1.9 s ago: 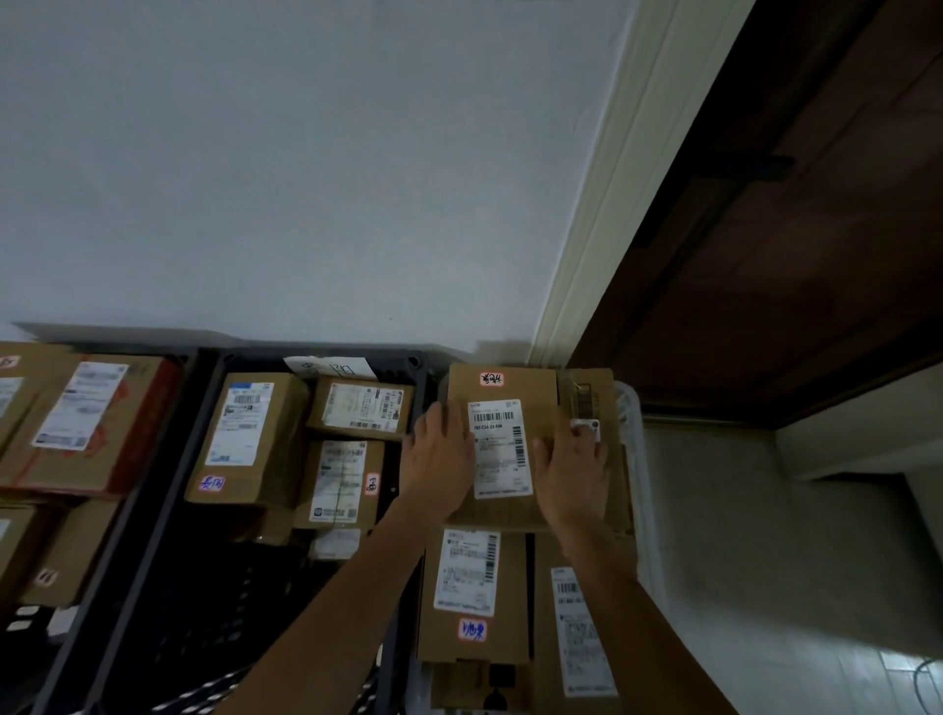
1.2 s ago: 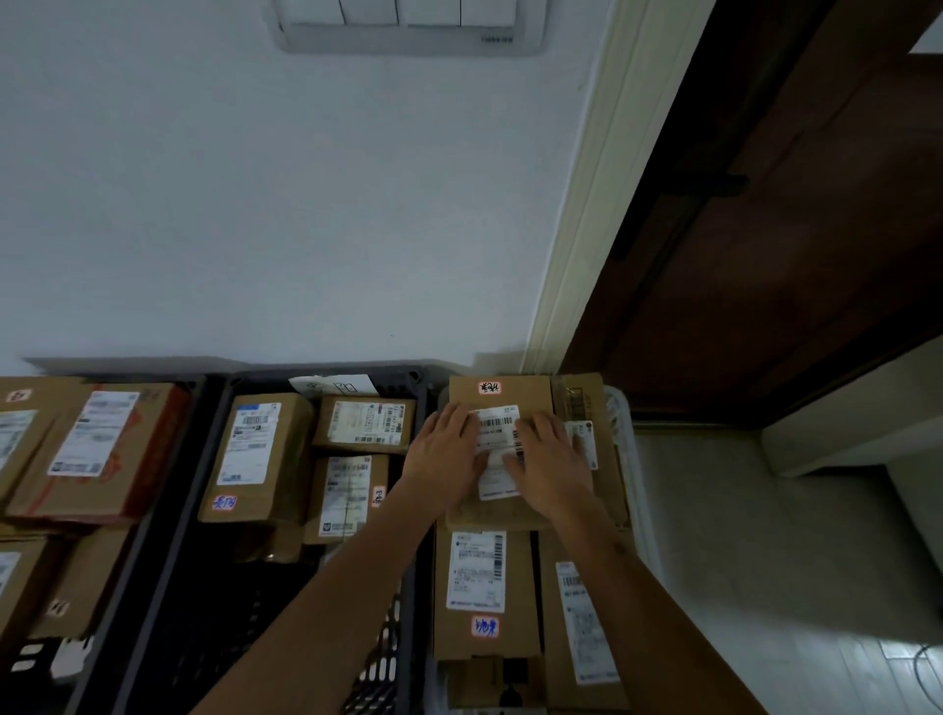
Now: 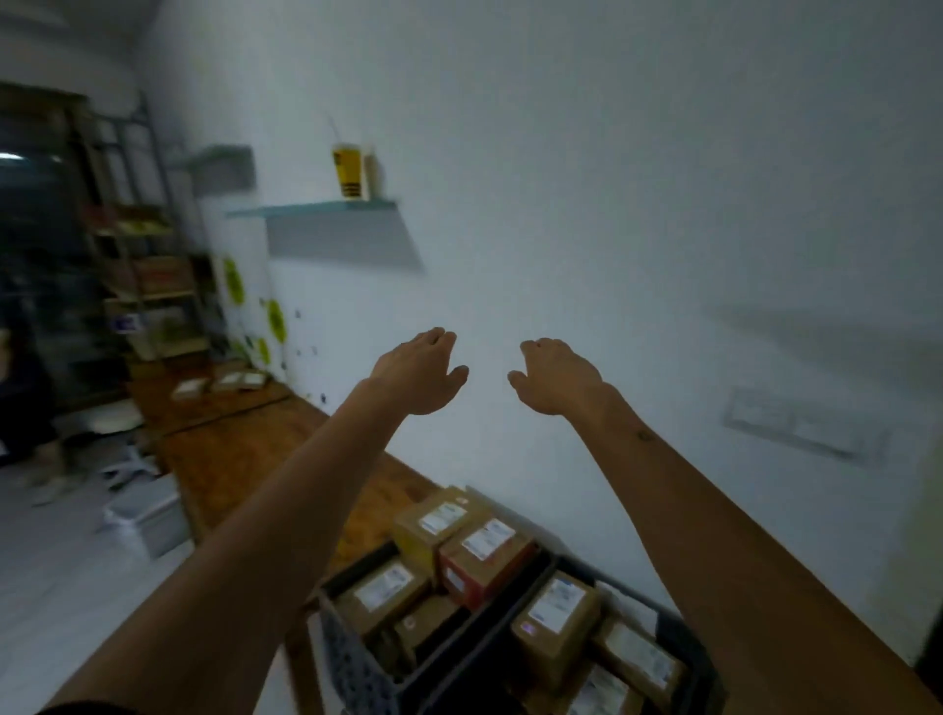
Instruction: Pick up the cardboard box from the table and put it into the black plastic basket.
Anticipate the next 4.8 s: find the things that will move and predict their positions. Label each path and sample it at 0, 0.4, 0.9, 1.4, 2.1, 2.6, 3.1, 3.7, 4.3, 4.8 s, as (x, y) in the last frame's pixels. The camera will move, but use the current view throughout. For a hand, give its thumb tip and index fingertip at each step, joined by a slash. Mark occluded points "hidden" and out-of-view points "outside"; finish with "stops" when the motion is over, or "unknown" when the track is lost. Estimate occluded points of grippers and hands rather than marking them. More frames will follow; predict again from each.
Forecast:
flat cardboard box with handwriting below its label: (189, 389) (189, 389) (189, 389) (189, 389) (189, 389) (189, 389) (173, 403) (156, 379) (152, 351) (140, 347)
left hand: (465, 363)/(450, 329) (95, 323)/(88, 307) outside outside (37, 297)/(31, 291) unknown
right hand: (513, 370)/(528, 347) (188, 317)/(218, 293) (39, 300)/(63, 285) (5, 280)/(19, 272) (82, 295)/(97, 292) unknown

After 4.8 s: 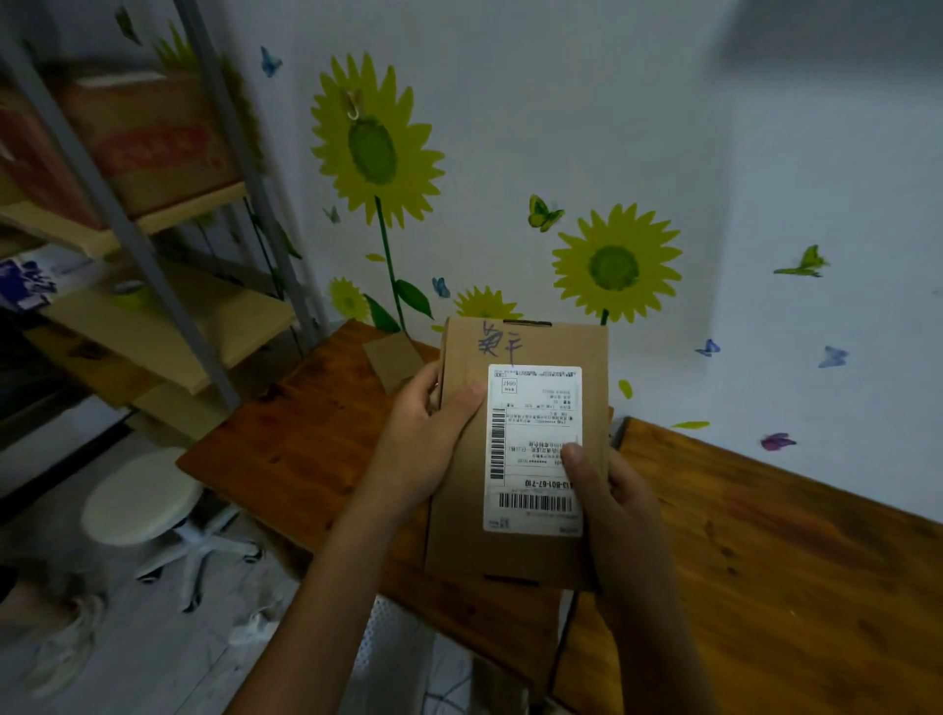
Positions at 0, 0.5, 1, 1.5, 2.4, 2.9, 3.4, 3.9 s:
flat cardboard box with handwriting below its label: (519, 451) (532, 411) (526, 443) (519, 453) (531, 451) (532, 449) (556, 466) outside
left hand: (478, 377)/(480, 354) (484, 446)/(489, 379) (479, 357)/(461, 330) (475, 382)/(483, 395) (488, 440)/(486, 384) (489, 506)/(468, 395) (495, 439)/(492, 422) outside
right hand: (569, 453)/(549, 436) (601, 429)/(663, 403) (565, 440)/(564, 425) (569, 450)/(554, 433) (582, 448)/(565, 439) (575, 449)/(560, 446) (589, 471)/(573, 460) outside

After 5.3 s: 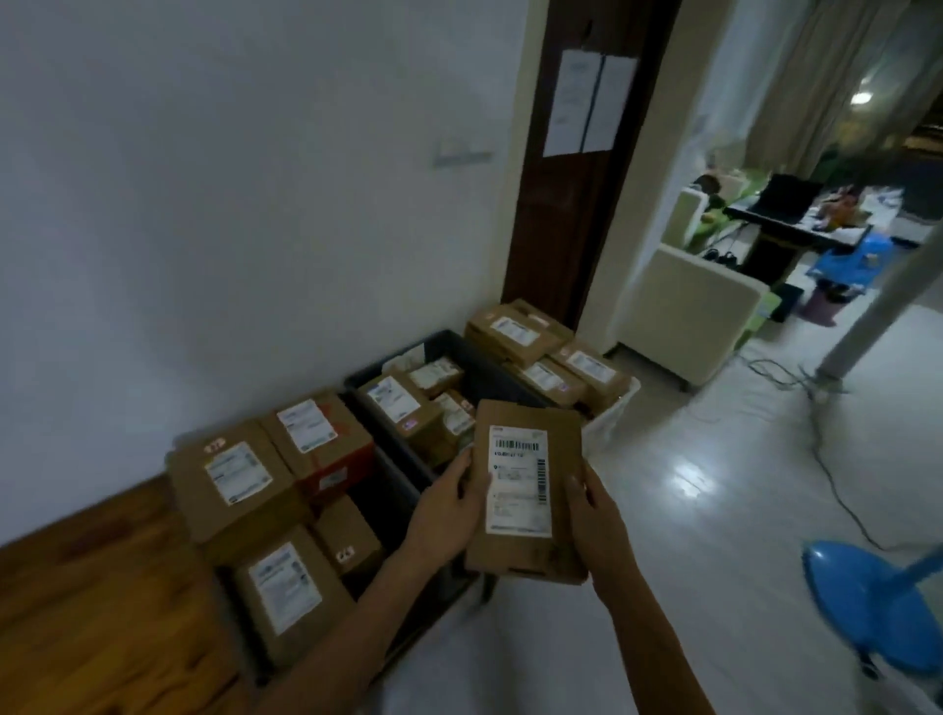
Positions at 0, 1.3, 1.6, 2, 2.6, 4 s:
flat cardboard box with handwriting below its label: (528, 491) (368, 531) (369, 536) (369, 534) hidden hidden
left hand: (492, 465)/(487, 442) (346, 540)/(329, 548) (358, 559)/(328, 558) (344, 549)/(319, 552) outside unknown
right hand: (566, 475)/(569, 465) (380, 522)/(390, 500) (378, 529)/(394, 512) (378, 531)/(381, 501) outside unknown

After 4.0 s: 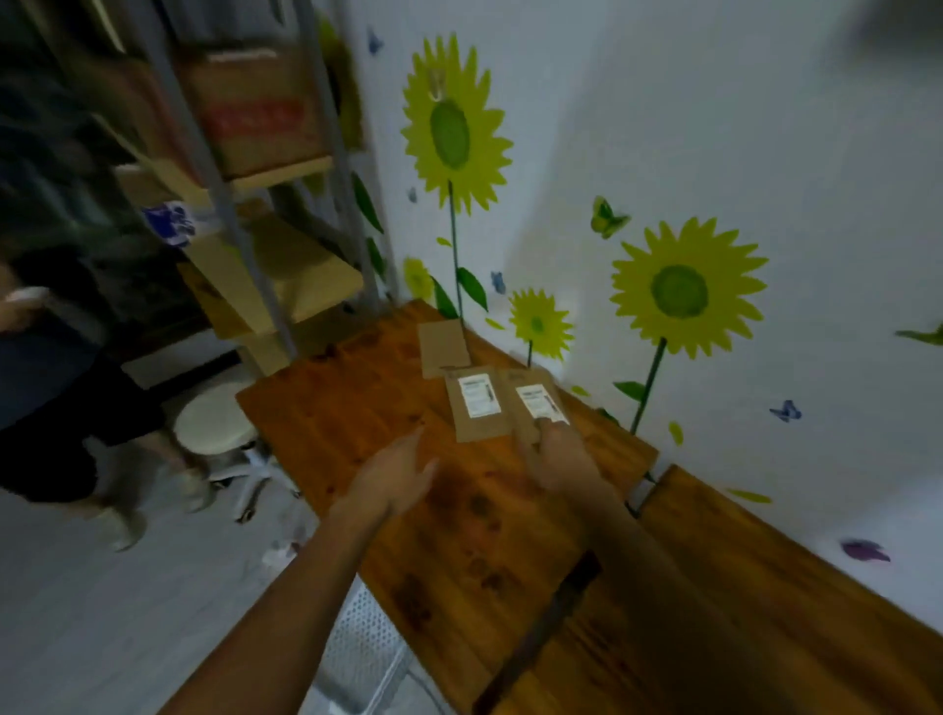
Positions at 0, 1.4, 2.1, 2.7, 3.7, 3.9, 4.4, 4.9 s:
flat cardboard box with large handwriting above its label: (536, 402) (495, 425) (434, 433) (359, 480) (432, 425) (440, 426) (441, 429) (427, 462)
left hand: (436, 455)/(419, 423) (448, 351)/(457, 333) (343, 308)/(350, 313) (299, 354)/(354, 296) (316, 350)/(332, 320) (307, 357)/(333, 319) (263, 430)/(307, 344) (337, 348)/(346, 363)
right hand: (520, 435)/(531, 426) (494, 369)/(542, 366) (322, 405)/(354, 409) (255, 386)/(266, 362) (319, 402)/(355, 383) (336, 410)/(377, 395) (337, 424)/(370, 407) (322, 449)/(352, 432)

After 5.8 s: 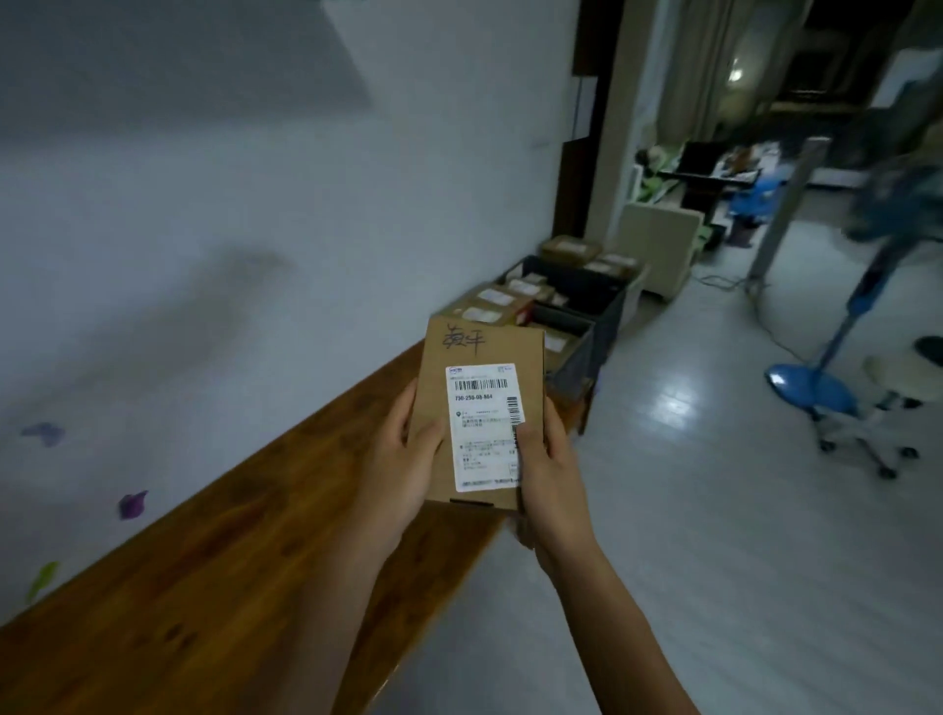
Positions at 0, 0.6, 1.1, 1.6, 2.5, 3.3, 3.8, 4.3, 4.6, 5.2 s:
flat cardboard box with large handwriting above its label: (479, 414) (596, 287) (598, 307) (552, 351) hidden hidden hidden hidden hidden hidden
left hand: (443, 401)/(430, 364) (577, 273)/(576, 264) (590, 290)/(580, 288) (553, 336)/(535, 339) (476, 325)/(449, 326) outside unknown
right hand: (524, 407)/(526, 379) (623, 276)/(625, 266) (612, 290)/(609, 289) (561, 330)/(555, 331) (471, 306)/(451, 304) outside unknown

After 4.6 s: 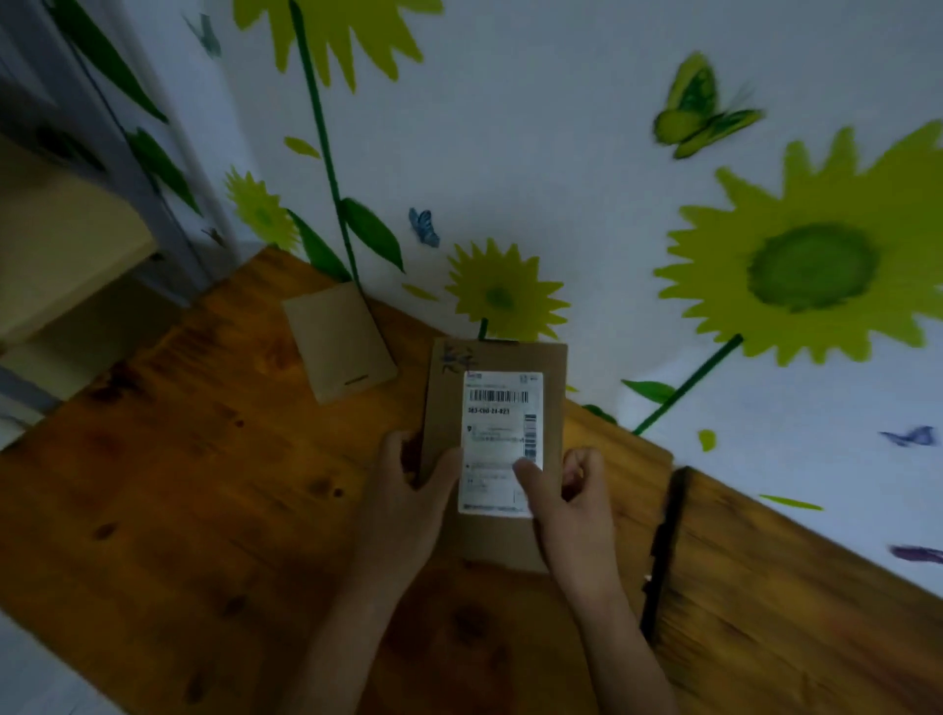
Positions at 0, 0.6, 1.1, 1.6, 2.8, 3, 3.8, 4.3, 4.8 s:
flat cardboard box with handwriting at its label's corner: (494, 451) outside hidden hidden hidden hidden hidden outside outside

